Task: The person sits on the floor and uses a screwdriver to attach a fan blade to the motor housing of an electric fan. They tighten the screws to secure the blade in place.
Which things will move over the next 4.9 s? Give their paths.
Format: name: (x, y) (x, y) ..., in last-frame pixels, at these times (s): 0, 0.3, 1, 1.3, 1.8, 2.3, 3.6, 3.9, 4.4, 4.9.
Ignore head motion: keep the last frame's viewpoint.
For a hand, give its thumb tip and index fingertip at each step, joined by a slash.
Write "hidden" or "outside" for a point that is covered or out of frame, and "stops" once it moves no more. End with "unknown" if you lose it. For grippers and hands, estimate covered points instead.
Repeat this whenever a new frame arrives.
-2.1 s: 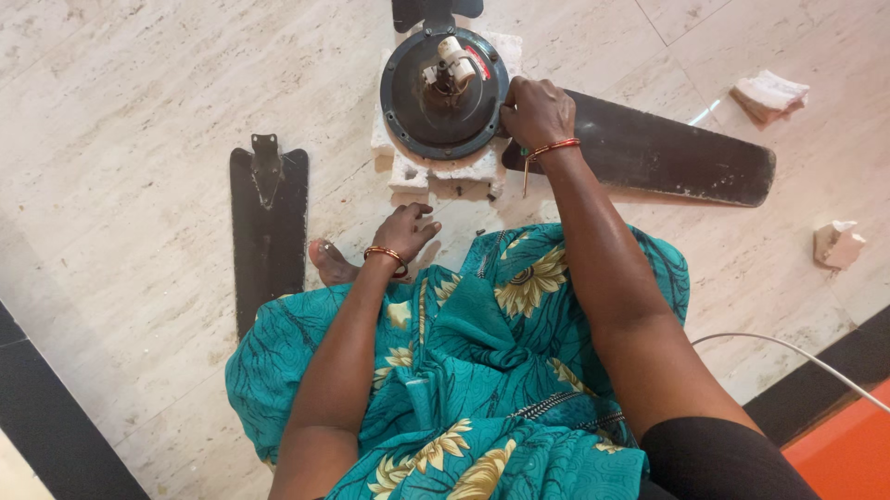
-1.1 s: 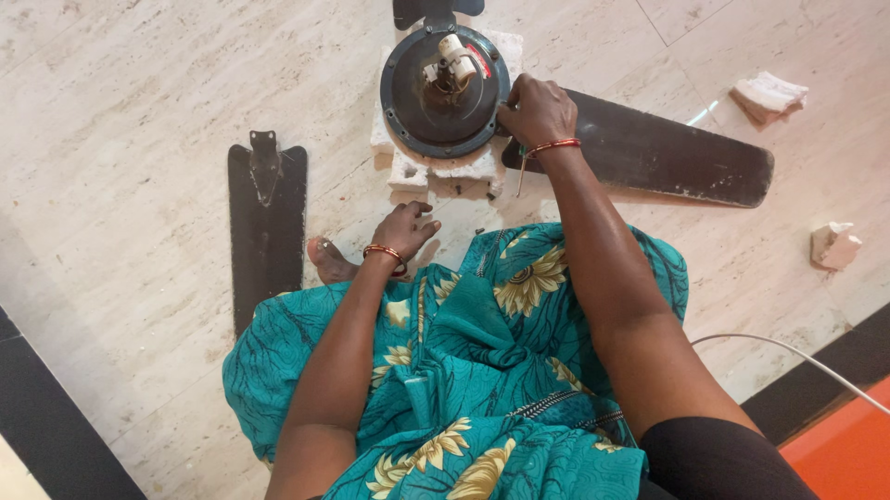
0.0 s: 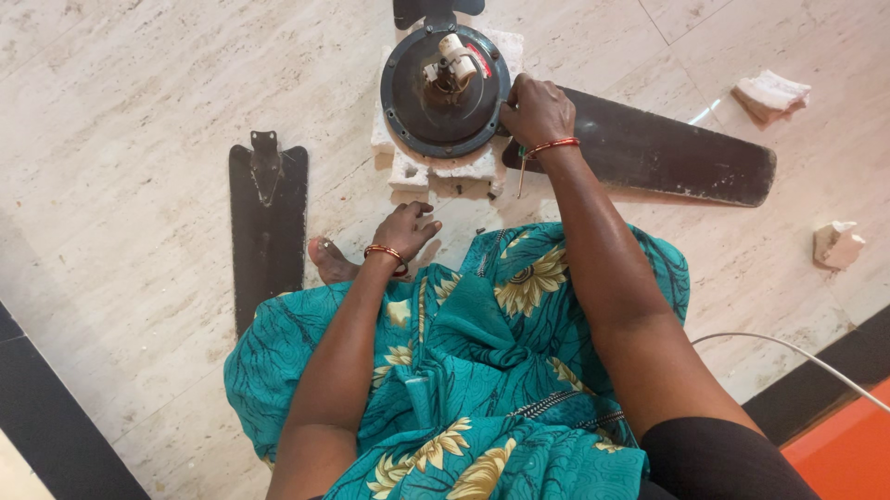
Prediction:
green-handled screwdriver: (523, 164) (522, 164) (520, 164) (519, 162) (536, 165) (511, 193) (483, 226) (481, 229) (463, 221) hidden
left hand: (440, 225)/(427, 209) (438, 225)/(427, 210) (440, 228)/(429, 212) (440, 228)/(428, 213) (438, 228)/(427, 212) (439, 229)/(426, 213) outside outside outside outside
right hand: (503, 108)/(514, 102) (500, 109)/(515, 100) (503, 111)/(513, 103) (499, 113)/(513, 101) (509, 134)/(513, 125) (479, 177)/(481, 168) (451, 187)/(451, 181) (458, 183)/(455, 178) (454, 177)/(455, 161) (457, 171)/(455, 163)

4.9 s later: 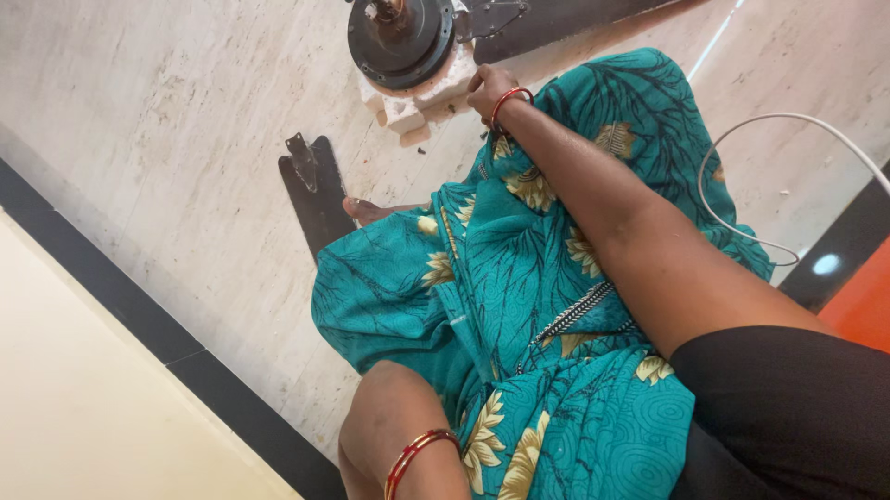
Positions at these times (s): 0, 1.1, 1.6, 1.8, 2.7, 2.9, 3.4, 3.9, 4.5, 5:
green-handled screwdriver: hidden (510, 81) (522, 7) outside (567, 15) outside outside outside stops
black fan blade: (570, 18) (570, 18) outside outside outside stops
small dark screws: (479, 96) (479, 96) (479, 96) (479, 96) (479, 96) (479, 96) (479, 96) (479, 96) (487, 89) (496, 103)
left hand: outside (489, 181)/(479, 168) (463, 154)/(450, 162) (463, 152)/(449, 162) (464, 141)/(450, 135) (441, 145)/(413, 134) (479, 103)/(462, 85) (485, 97)/(480, 94) (524, 79)/(504, 77) (539, 126)/(503, 95)
right hand: (477, 96)/(472, 90) (535, 2)/(590, 18) outside outside outside outside outside outside outside outside

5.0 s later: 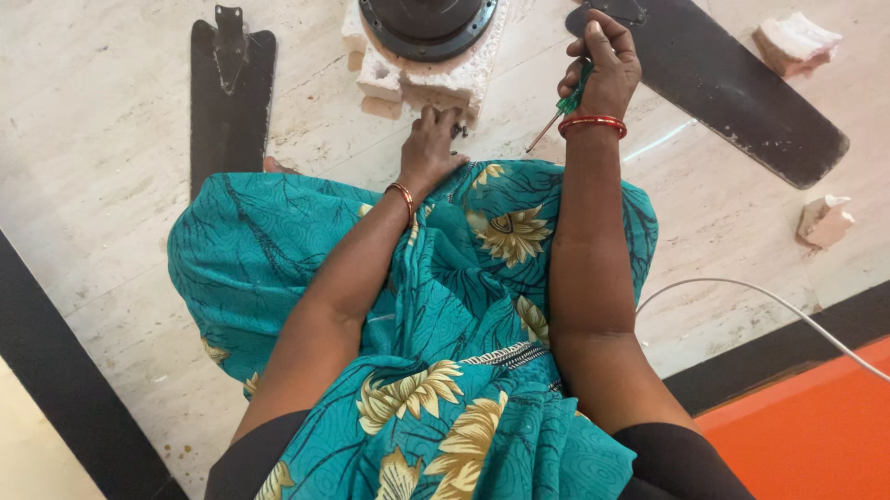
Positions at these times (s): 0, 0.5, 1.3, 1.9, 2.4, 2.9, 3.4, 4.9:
green-handled screwdriver: (570, 101) (570, 102) (575, 87) (586, 89) (582, 87) (584, 88) (579, 85) (467, 125)
round fan motor housing with one blade: (427, 14) (427, 14) (427, 14) outside outside outside (411, 9) (351, 31)
white foam block: (424, 75) (424, 75) (424, 75) (438, 51) (425, 69) (398, 66) (393, 104) (377, 118)
small dark screws: (460, 131) (474, 130) (487, 94) (482, 118) (478, 136) stops
left hand: (464, 162)/(452, 117) (476, 146)/(472, 123) (499, 130)/(490, 118) (510, 72)/(508, 72) (443, 110)/(449, 104) outside (510, 75)/(516, 29) (314, 33)/(290, 37)
right hand: (599, 24)/(595, 17) (600, 23)/(596, 18) outside (616, 5)/(614, 1) outside (615, 5)/(609, 1) (610, 2)/outside (451, 132)/(458, 87)

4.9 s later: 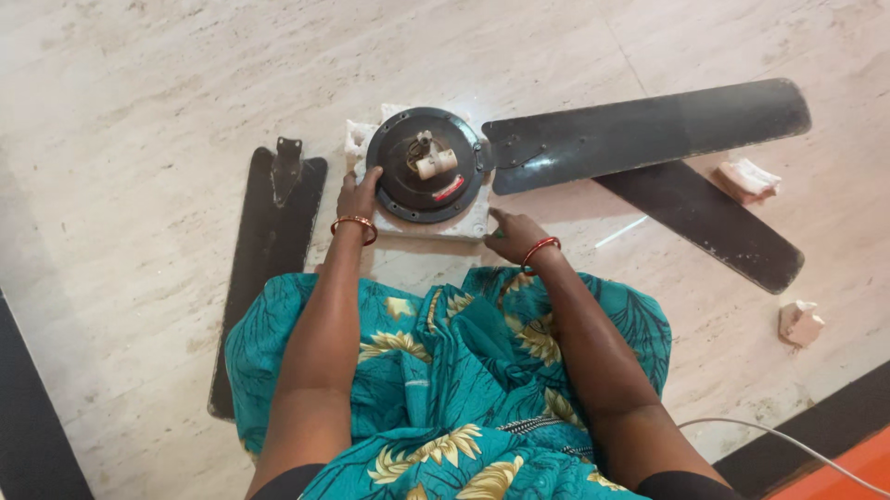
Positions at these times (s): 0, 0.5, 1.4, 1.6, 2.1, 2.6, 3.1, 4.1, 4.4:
green-handled screwdriver: (499, 233) (558, 185) (508, 143) (506, 143) (501, 145) (491, 150) (494, 142) stops
right hand: (486, 239)/(490, 204) (552, 155)/(570, 113) (513, 130)/(514, 107) (513, 130)/(517, 99) (505, 134)/(509, 101) (480, 153)/(478, 129) (476, 131)/(499, 129) (502, 134)/(506, 118) (496, 140)/(498, 124)

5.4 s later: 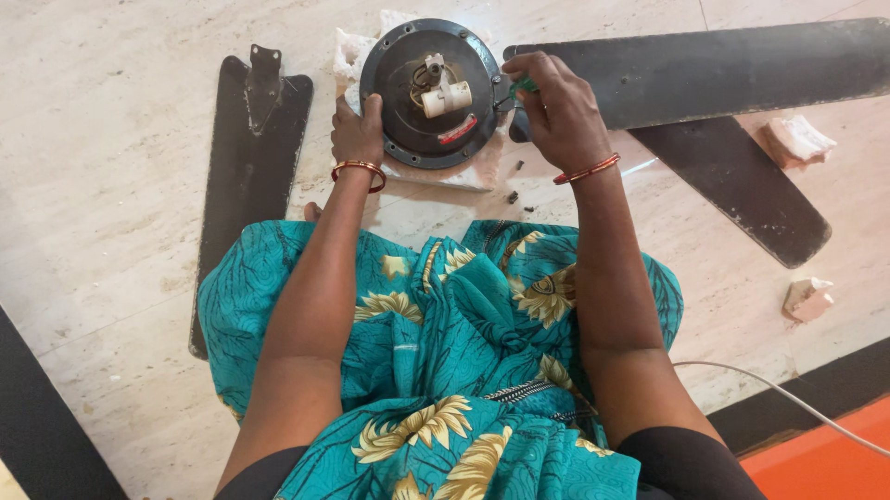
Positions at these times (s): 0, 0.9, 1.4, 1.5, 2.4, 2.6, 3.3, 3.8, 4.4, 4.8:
green-handled screwdriver: (520, 87) (539, 88) (541, 85) (540, 84) (529, 88) (517, 91) (524, 78) (539, 79) (524, 80) hidden
round fan motor housing with one blade: (431, 93) (433, 96) (433, 95) (434, 96) (435, 96) (435, 95) (453, 84) stops
left hand: (377, 97)/(342, 96) (378, 101)/(341, 101) (382, 99)/(346, 99) (382, 99)/(346, 99) (383, 99)/(346, 99) (383, 98)/(346, 99) (403, 86)/(364, 92) stops
right hand: (524, 89)/(512, 67) (539, 86)/(540, 69) (539, 79)/(549, 63) (539, 80)/(546, 63) (526, 87)/(530, 76) (509, 88)/(517, 81) (513, 81)/(523, 67) (548, 88)/(531, 64) (545, 85)/(535, 98) (547, 85)/(539, 97)

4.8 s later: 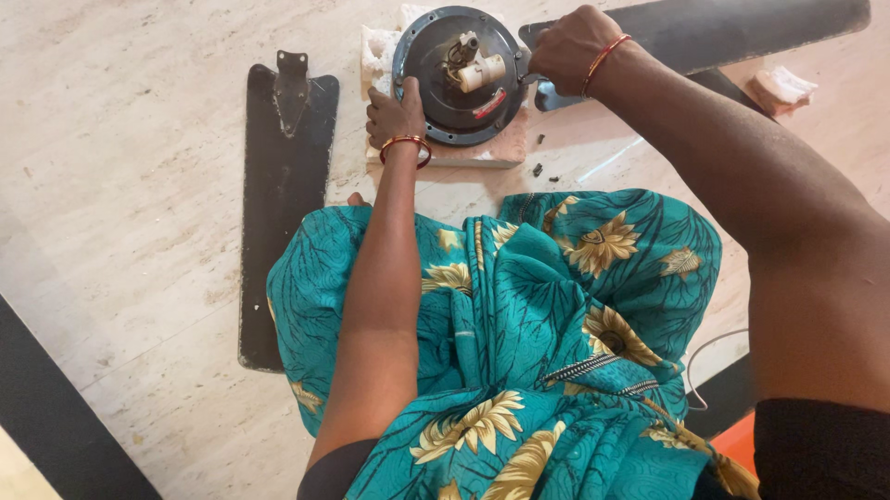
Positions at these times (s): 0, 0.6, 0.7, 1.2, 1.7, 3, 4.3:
round fan motor housing with one blade: (459, 76) (457, 79) (455, 80) (458, 83) (457, 88) (432, 99) (437, 100)
left hand: (413, 79)/(369, 91) (410, 82)/(367, 93) (409, 83)/(366, 94) (411, 87)/(367, 99) (410, 89)/(366, 100) (383, 99)/(343, 108) (391, 99)/(349, 108)
right hand: (554, 62)/(545, 76) (540, 80)/(540, 87) (536, 79)/(536, 77) (544, 75)/(546, 79) (529, 83)/(532, 85) (573, 89)/(592, 82) (552, 74)/(570, 75)

